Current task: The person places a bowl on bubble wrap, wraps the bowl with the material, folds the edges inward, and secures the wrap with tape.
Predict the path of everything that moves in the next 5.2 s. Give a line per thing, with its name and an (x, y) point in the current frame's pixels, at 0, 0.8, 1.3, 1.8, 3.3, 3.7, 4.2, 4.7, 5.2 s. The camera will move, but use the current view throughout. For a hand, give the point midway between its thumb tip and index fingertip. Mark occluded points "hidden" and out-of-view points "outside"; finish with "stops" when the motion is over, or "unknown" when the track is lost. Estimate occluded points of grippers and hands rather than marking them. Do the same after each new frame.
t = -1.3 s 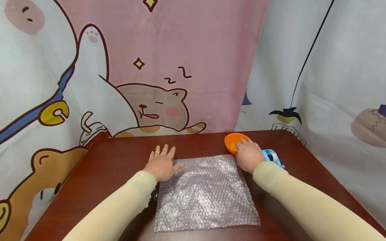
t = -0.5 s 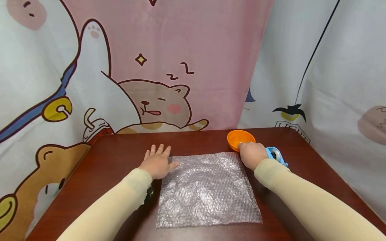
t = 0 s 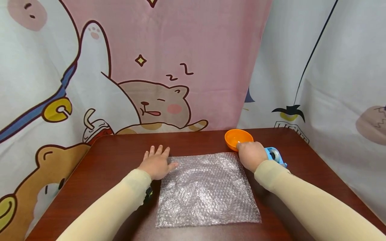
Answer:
orange plastic bowl: (239, 139) (225, 146) (213, 157) (206, 168) (201, 177) stops
clear bubble wrap sheet: (206, 187) (206, 187) (206, 187) (206, 187) (203, 193) stops
right hand: (245, 153) (234, 164) (226, 173) (220, 184) (215, 194) stops

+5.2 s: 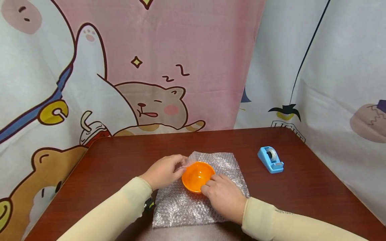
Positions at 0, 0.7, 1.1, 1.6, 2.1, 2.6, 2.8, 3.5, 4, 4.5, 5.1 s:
clear bubble wrap sheet: (199, 194) (200, 195) (200, 194) (201, 194) (203, 194) (204, 194) (205, 192) stops
left hand: (191, 170) (194, 180) (195, 182) (200, 186) (206, 176) stops
right hand: (211, 194) (210, 185) (211, 180) (213, 181) (213, 181) (215, 179) (220, 169) (232, 168) stops

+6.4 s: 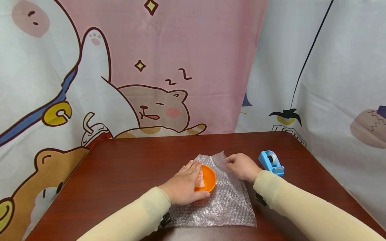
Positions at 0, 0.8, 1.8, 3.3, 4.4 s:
right hand: (229, 166) (218, 171) (211, 181) (209, 187) (226, 179)

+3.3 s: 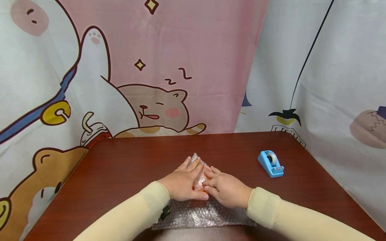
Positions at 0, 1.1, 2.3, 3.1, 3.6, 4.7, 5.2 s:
clear bubble wrap sheet: (202, 197) (205, 195) (204, 194) (203, 193) (203, 193) (198, 189) (197, 189)
right hand: (209, 187) (226, 179) (243, 198) (244, 188) (236, 183) (223, 176) (220, 176)

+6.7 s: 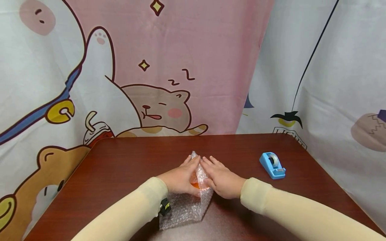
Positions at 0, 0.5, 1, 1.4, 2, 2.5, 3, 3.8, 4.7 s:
clear bubble wrap sheet: (198, 189) (196, 190) (194, 191) (189, 191) (187, 189) (184, 186) (184, 186) (185, 185) (187, 183)
left hand: (205, 175) (203, 171) (198, 171) (186, 177) (179, 182) (171, 187) (166, 196) (163, 198) (173, 184)
right hand: (207, 172) (199, 170) (194, 171) (194, 170) (194, 170) (194, 168) stops

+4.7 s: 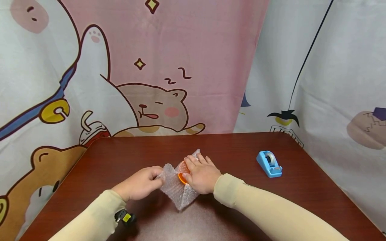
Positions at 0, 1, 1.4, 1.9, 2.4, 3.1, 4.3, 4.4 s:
clear bubble wrap sheet: (183, 183) (186, 182) (188, 181) (188, 180) (189, 180) (191, 177) stops
left hand: (169, 183) (181, 170) (184, 170) (184, 173) (188, 179) (193, 176) (198, 168) (198, 168)
right hand: (188, 167) (188, 167) (189, 167) (190, 164) (194, 160) (199, 159) stops

